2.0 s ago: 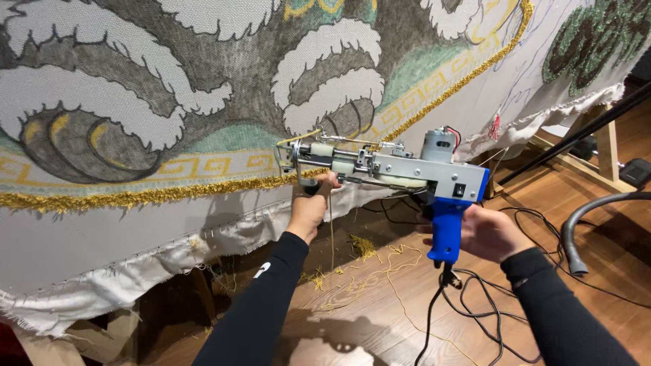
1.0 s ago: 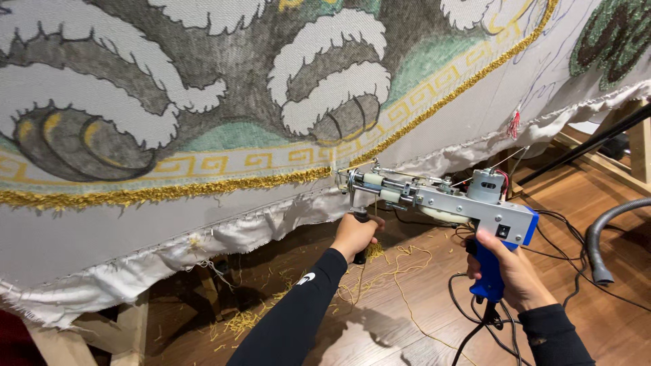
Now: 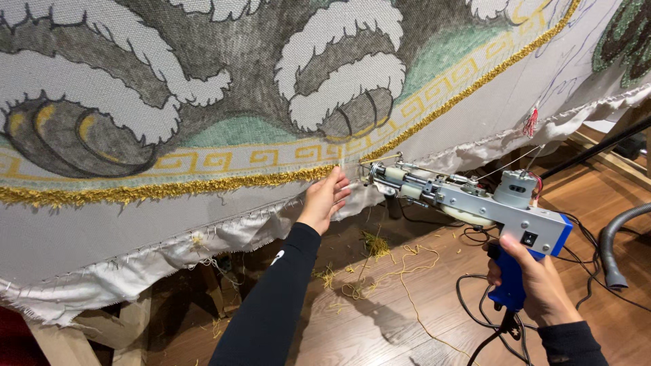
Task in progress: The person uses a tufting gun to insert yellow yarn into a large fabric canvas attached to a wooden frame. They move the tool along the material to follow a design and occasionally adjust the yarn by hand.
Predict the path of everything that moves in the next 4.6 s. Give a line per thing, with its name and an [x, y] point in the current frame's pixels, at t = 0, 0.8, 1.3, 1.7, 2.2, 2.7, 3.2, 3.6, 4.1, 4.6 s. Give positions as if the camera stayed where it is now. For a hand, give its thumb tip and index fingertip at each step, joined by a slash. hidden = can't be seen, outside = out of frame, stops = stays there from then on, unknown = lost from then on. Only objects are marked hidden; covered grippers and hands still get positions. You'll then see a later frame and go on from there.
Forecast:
blue and silver tufting gun: [482, 208] [480, 209] [465, 207] [457, 207] [452, 208] [443, 205] [423, 212] [421, 213] [421, 211] [424, 209]
left hand: [338, 171]/[348, 178] [370, 221]/[363, 211] [385, 222]/[389, 207] [384, 222]/[388, 217] [386, 215]/[384, 218] [379, 213]/[379, 216] [356, 215]/[361, 215] [354, 215]/[360, 219] [356, 208]/[351, 222] [358, 202]/[351, 217]
right hand: [503, 239]/[497, 250] [503, 240]/[495, 250] [488, 237]/[477, 249] [479, 238]/[474, 249] [474, 236]/[469, 250] [463, 234]/[456, 245] [430, 248]/[434, 250] [426, 249]/[428, 254] [427, 245]/[424, 257] [429, 243]/[424, 253]

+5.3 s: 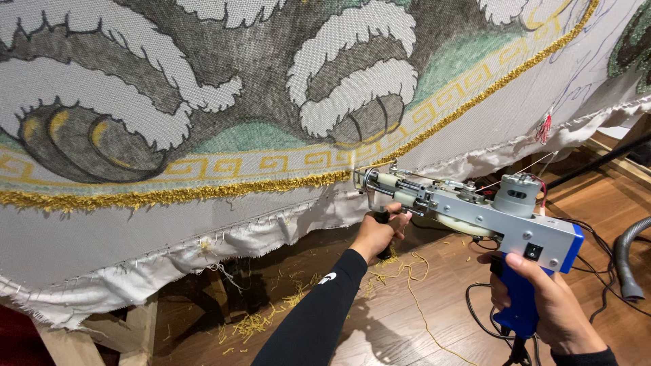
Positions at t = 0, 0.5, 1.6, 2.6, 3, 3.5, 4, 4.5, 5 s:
blue and silver tufting gun: [480, 216] [493, 213] [467, 213] [436, 213] [436, 210] [450, 214] [479, 216] [494, 213] [471, 216]
left hand: [408, 215]/[403, 205] [409, 220]/[409, 219] [398, 224]/[399, 227] [375, 212]/[375, 213] [372, 207]/[372, 206] [386, 206]/[378, 204] [401, 208]/[400, 203] [408, 207]/[410, 203] [398, 223]/[403, 224]
right hand: [510, 256]/[485, 262] [521, 254]/[488, 258] [494, 248]/[469, 260] [449, 250]/[442, 262] [447, 246]/[440, 260] [465, 254]/[452, 259] [510, 254]/[481, 260] [526, 256]/[492, 262] [502, 251]/[479, 261]

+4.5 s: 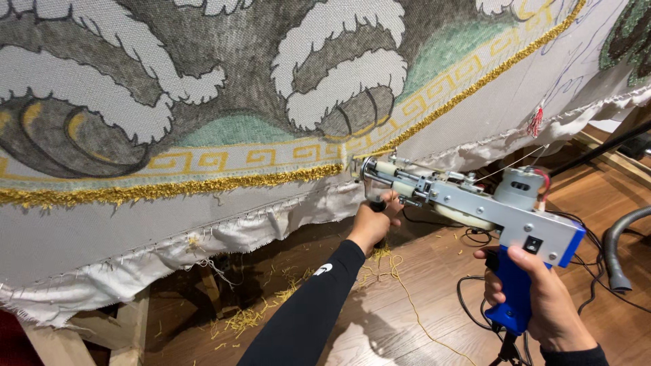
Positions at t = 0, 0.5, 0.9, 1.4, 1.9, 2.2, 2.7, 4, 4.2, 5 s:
blue and silver tufting gun: [482, 207] [460, 211] [457, 209] [457, 209] [456, 208] [455, 206] [433, 207] [467, 210] [474, 211] [463, 211]
left hand: [398, 203]/[400, 199] [388, 219]/[393, 220] [388, 221]/[389, 224] [391, 215]/[386, 224] [391, 215]/[387, 222] [389, 212]/[386, 219] [372, 206]/[374, 212] [392, 206]/[390, 199] [396, 204]/[400, 205] [390, 220]/[396, 222]
right hand: [513, 251]/[479, 257] [488, 246]/[466, 256] [486, 243]/[472, 248] [485, 241]/[462, 253] [485, 240]/[466, 251] [482, 238]/[462, 250] [451, 243]/[439, 252] [498, 250]/[469, 257] [508, 251]/[475, 258] [494, 247]/[470, 258]

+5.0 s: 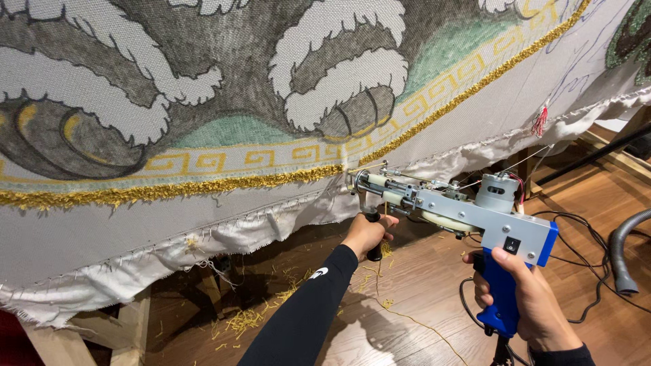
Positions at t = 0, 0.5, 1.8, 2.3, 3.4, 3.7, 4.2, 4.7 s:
blue and silver tufting gun: [465, 212] [457, 211] [431, 202] [455, 206] [461, 210] [453, 207] [435, 210] [439, 209]
left hand: [390, 220]/[396, 223] [392, 214]/[389, 224] [372, 197]/[372, 197] [389, 202]/[388, 200] [396, 212]/[395, 219] [389, 206]/[387, 213] [378, 204]/[376, 203] [375, 200]/[373, 196]
right hand: [496, 251]/[471, 261] [488, 245]/[469, 248] [448, 241]/[438, 251] [477, 245]/[459, 250] [493, 244]/[472, 251] [476, 242]/[456, 252] [452, 248]/[444, 256] [454, 246]/[441, 253]

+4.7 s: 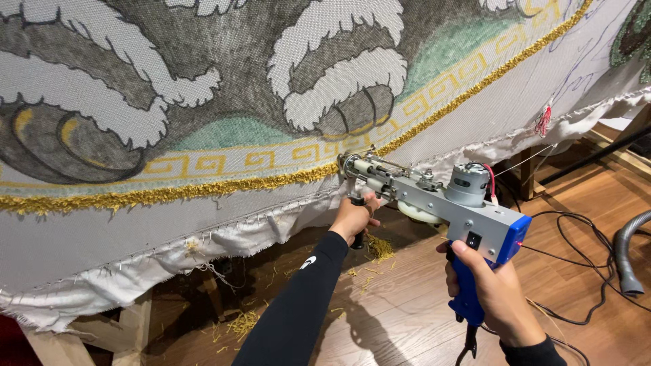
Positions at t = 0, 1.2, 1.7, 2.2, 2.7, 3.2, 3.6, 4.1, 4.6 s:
blue and silver tufting gun: [441, 208] [534, 194] [521, 209] [481, 237] [443, 230] [432, 229] [455, 216] [475, 236] [471, 241]
ball of yellow yarn: hidden hidden hidden [498, 345] [498, 345] [498, 345] [498, 345] [535, 350] [563, 354]
left hand: [377, 200]/[375, 196] [427, 193]/[429, 189] [405, 195]/[407, 189] [376, 203]/[377, 200] [344, 200]/[347, 200] [340, 200]/[340, 205] [364, 201]/[364, 204] [387, 214]/[386, 221] [394, 220]/[392, 223]
right hand: [458, 245]/[444, 252] [572, 240]/[523, 213] [516, 332]/[530, 345] [600, 128]/[570, 140] outside/[630, 13] [497, 202]/[485, 208] [502, 283]/[502, 270] [480, 327]/[495, 300] outside/[557, 328]

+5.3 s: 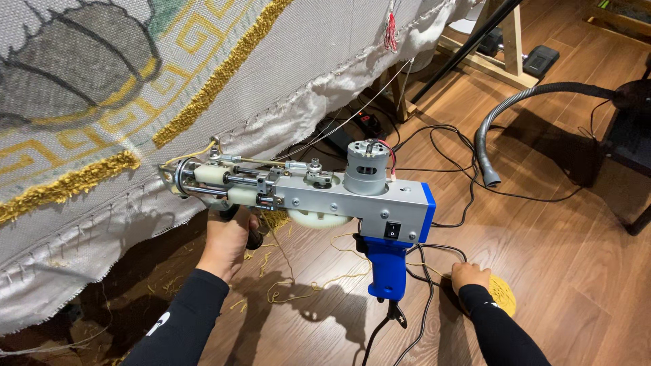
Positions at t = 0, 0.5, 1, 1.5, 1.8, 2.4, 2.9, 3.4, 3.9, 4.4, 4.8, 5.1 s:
blue and silver tufting gun: [336, 202] [327, 194] [299, 203] [288, 207] [287, 197] [287, 185] [317, 190] [302, 199] stops
ball of yellow yarn: [494, 298] [457, 308] [457, 308] [457, 308] [457, 308] [457, 308] [457, 308] [457, 308] [457, 308] [457, 308] [457, 308] hidden
left hand: [250, 209]/[249, 213] [239, 209]/[238, 214] [200, 219]/[200, 223] [175, 227]/[173, 228] [165, 225]/[167, 219] [168, 218]/[181, 221] [207, 216]/[210, 219] [219, 212]/[217, 219] [214, 210]/[214, 218] stops
right hand: [457, 270]/[457, 269] [502, 213]/[503, 208] outside [357, 104]/[358, 110] [349, 192]/[331, 171] [328, 236]/[307, 241] [342, 237]/[344, 251] [315, 247]/[321, 250] [313, 241]/[316, 244] stops

